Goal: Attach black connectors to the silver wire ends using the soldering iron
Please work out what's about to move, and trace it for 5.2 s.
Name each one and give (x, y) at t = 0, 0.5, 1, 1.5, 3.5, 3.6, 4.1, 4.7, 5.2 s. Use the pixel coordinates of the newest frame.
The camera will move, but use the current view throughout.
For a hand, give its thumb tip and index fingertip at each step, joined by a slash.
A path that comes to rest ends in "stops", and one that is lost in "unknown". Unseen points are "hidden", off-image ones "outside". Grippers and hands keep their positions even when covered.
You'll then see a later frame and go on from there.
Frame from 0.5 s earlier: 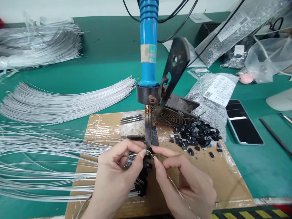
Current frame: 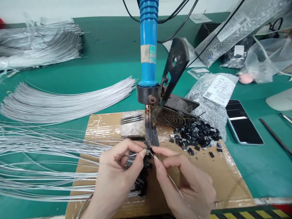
thin solder wire: (172, 182) (172, 182) (174, 183) (174, 180) hidden hidden (171, 190) (170, 187) (173, 182)
pair of silver wires: hidden hidden hidden hidden hidden (68, 175) (83, 170) (83, 163) (92, 166)
right hand: (160, 160)/(160, 173) (160, 161)/(159, 172) (159, 162)/(160, 173) (159, 160)/(161, 171) (206, 159)/(190, 164) (184, 170)/(173, 178) (146, 184)/(151, 197) (146, 179)/(152, 195) (154, 170)/(153, 184)

